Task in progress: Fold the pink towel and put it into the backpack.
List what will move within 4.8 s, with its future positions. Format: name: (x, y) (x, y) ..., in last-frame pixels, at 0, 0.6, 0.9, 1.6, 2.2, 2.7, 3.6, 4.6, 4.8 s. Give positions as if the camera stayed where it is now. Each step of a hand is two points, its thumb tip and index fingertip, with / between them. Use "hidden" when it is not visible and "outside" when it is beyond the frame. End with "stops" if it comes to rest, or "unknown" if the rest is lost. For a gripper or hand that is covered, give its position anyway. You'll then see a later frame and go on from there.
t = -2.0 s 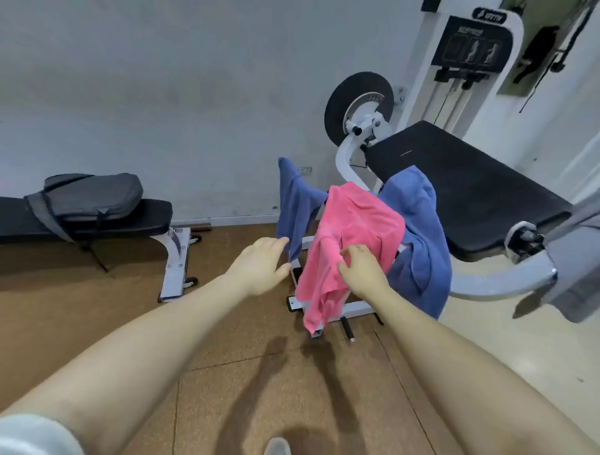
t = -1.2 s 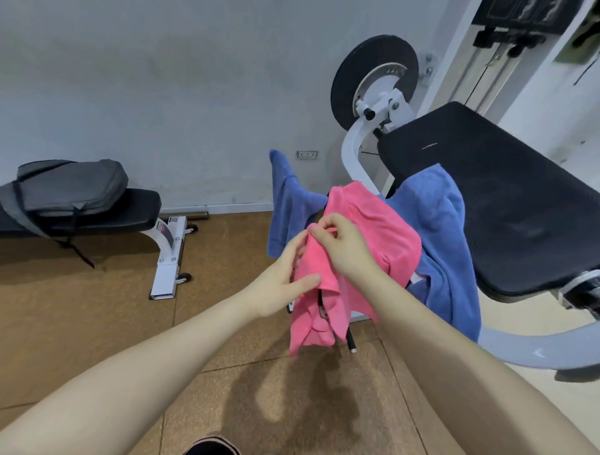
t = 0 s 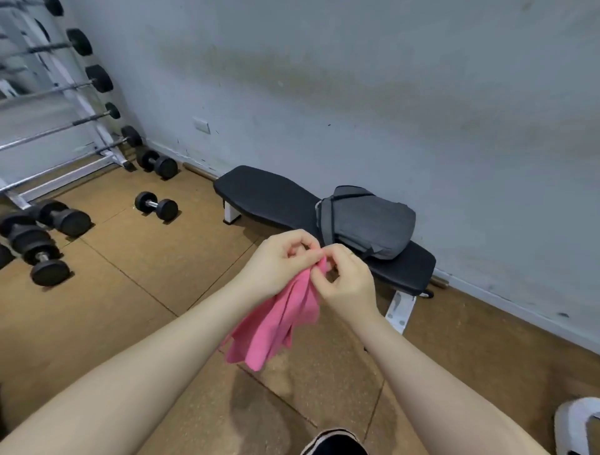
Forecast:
pink towel: (277, 319) (279, 179) (270, 151) (255, 176) (264, 190) (263, 182) (255, 182) (259, 186) (261, 185)
left hand: (324, 251)/(321, 259) (252, 153)/(252, 156) (238, 132)/(244, 134) (243, 150)/(244, 153) (243, 172)/(242, 171) (233, 184)/(229, 186) (222, 176)/(222, 176) (280, 221)/(285, 216) (287, 212)/(293, 210)
right hand: (314, 264)/(316, 264) (308, 147)/(304, 147) (305, 136)/(300, 137) (287, 167)/(290, 172) (275, 175)/(277, 176) (238, 186)/(240, 183) (246, 172)/(248, 168) (309, 190)/(311, 189) (315, 189)/(312, 189)

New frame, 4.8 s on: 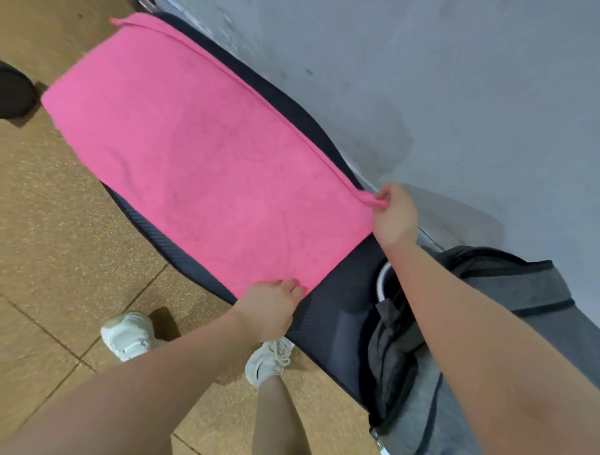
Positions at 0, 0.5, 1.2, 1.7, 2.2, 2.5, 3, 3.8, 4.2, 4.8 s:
pink towel: (211, 164) (223, 187) (183, 168) (155, 123) (160, 146) (217, 191) (257, 213) (255, 231) (263, 209) (274, 208)
left hand: (286, 305)/(304, 280) (246, 257)/(257, 245) (86, 100)/(75, 90) (41, 59)/(21, 57) (38, 81)/(11, 70) (185, 207)/(171, 205) (284, 318)/(277, 314) (275, 141)/(280, 134) (262, 116)/(258, 94) (288, 163)/(281, 110)
right hand: (386, 209)/(376, 198) (314, 202)/(312, 194) (153, 39)/(170, 33) outside (199, 5)/(194, 8) (304, 135)/(298, 125) (359, 233)/(353, 232) (367, 246)/(364, 240) (378, 203)/(372, 200) (374, 186)/(375, 191)

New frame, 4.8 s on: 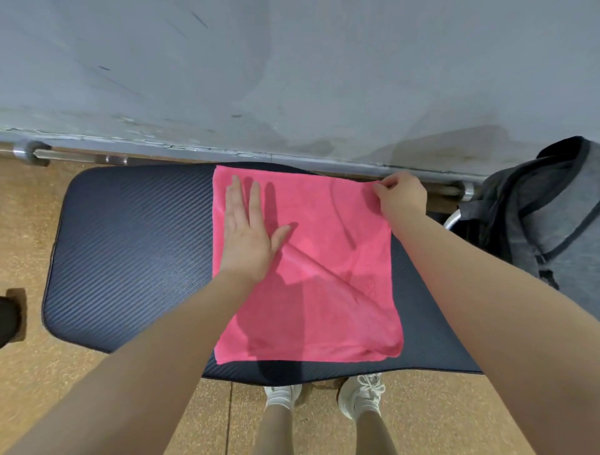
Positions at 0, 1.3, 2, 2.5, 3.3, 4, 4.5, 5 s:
pink towel: (307, 267) (312, 278) (303, 290) (301, 304) (299, 300) (320, 324) (305, 275) (303, 273)
left hand: (294, 223)/(250, 181) (250, 351)/(256, 331) (198, 334)/(187, 326) (194, 370)/(208, 348) (262, 380)/(256, 315) (255, 331)/(238, 317) (230, 215)/(233, 217) (277, 274)/(270, 236)
right hand: (379, 181)/(381, 183) (389, 330)/(392, 335) (367, 338)/(373, 347) (386, 364)/(385, 368) (371, 385)/(350, 338) (403, 323)/(395, 321) (395, 242)/(390, 238) (282, 274)/(289, 241)

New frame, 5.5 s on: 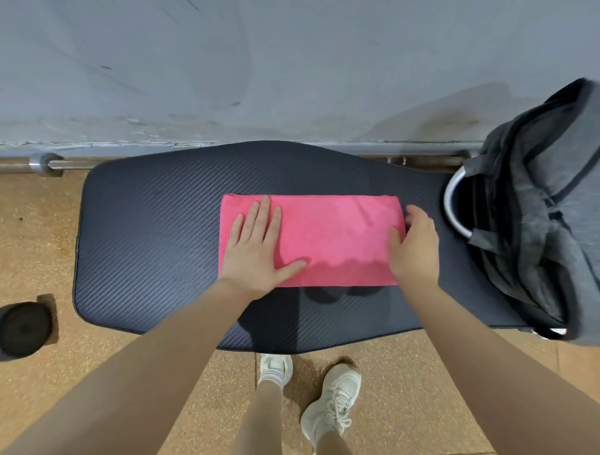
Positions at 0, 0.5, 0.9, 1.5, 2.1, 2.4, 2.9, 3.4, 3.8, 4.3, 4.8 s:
pink towel: (312, 240) (302, 240) (277, 237) (278, 239) (307, 235) (313, 240) (314, 235) stops
gray backpack: (539, 211) (539, 211) (539, 211) (539, 211) (539, 211) (539, 211) (539, 211) (539, 211) outside (582, 219) outside
left hand: (306, 260)/(275, 199) (361, 270)/(354, 208) (276, 243)/(288, 204) (233, 238)/(208, 235) (327, 254)/(317, 252) (320, 267)/(318, 231) (343, 281)/(331, 192) (503, 237)/(488, 195) outside outside outside
right hand: (392, 227)/(409, 205) (376, 240)/(381, 229) (285, 242)/(289, 224) (275, 256)/(290, 207) (344, 204)/(332, 210) (326, 243)/(336, 222) (363, 262)/(366, 226) (513, 257)/(564, 221) outside outside outside

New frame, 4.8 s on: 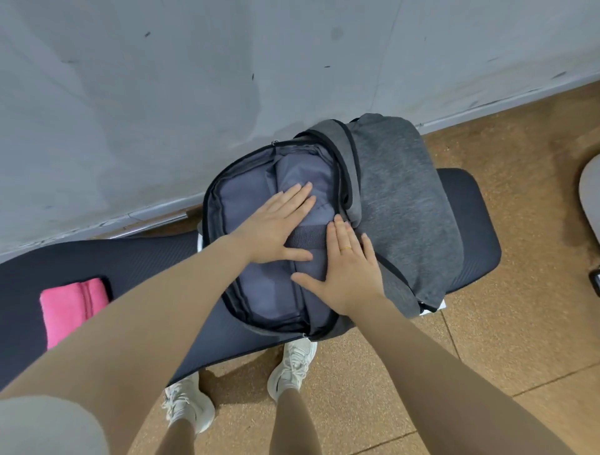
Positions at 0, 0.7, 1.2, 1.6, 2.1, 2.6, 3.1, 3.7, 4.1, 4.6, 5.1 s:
pink towel: (72, 308) (72, 308) (66, 323) (74, 331) (103, 269) (171, 254) (228, 243) (276, 209) (260, 180) (252, 186) (252, 186)
gray backpack: (337, 225) (329, 227) (329, 226) (329, 226) (329, 226) (345, 222) (341, 230) (335, 228) (328, 224) (339, 223) (350, 218)
left hand: (312, 254)/(315, 191) (181, 278)/(174, 241) (101, 318)/(62, 296) (78, 325)/(91, 296) outside/(56, 254) (165, 244)/(167, 219) (236, 237)/(241, 218) (292, 254)/(296, 227) (260, 225)/(273, 203) (207, 237)/(224, 215) (265, 289)/(312, 236)
right hand: (294, 275)/(329, 217) (255, 272)/(253, 225) (116, 322)/(124, 287) (102, 316)/(86, 279) (118, 289)/(130, 277) (264, 240)/(287, 195) (303, 220)/(312, 175) (314, 211)/(317, 165) (293, 216)/(295, 170) (266, 253)/(276, 205) (424, 355)/(422, 283)

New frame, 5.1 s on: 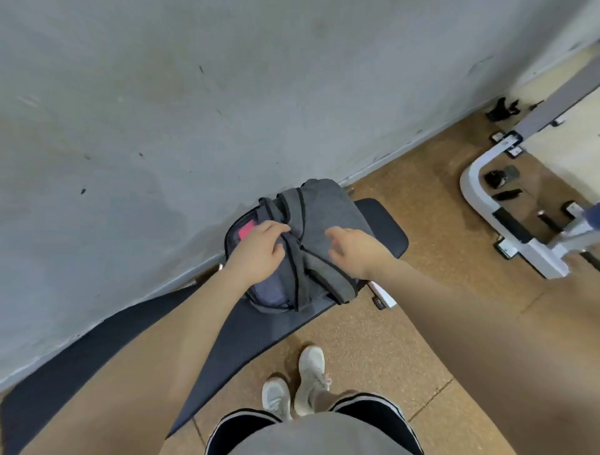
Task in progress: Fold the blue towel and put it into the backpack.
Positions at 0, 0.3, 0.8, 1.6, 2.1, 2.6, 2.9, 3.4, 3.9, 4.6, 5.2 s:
left hand: (277, 243)/(287, 226) (408, 262)/(423, 244) outside outside outside outside outside outside outside outside outside
right hand: (328, 247)/(326, 231) (454, 269)/(453, 246) outside outside outside outside outside outside outside outside outside

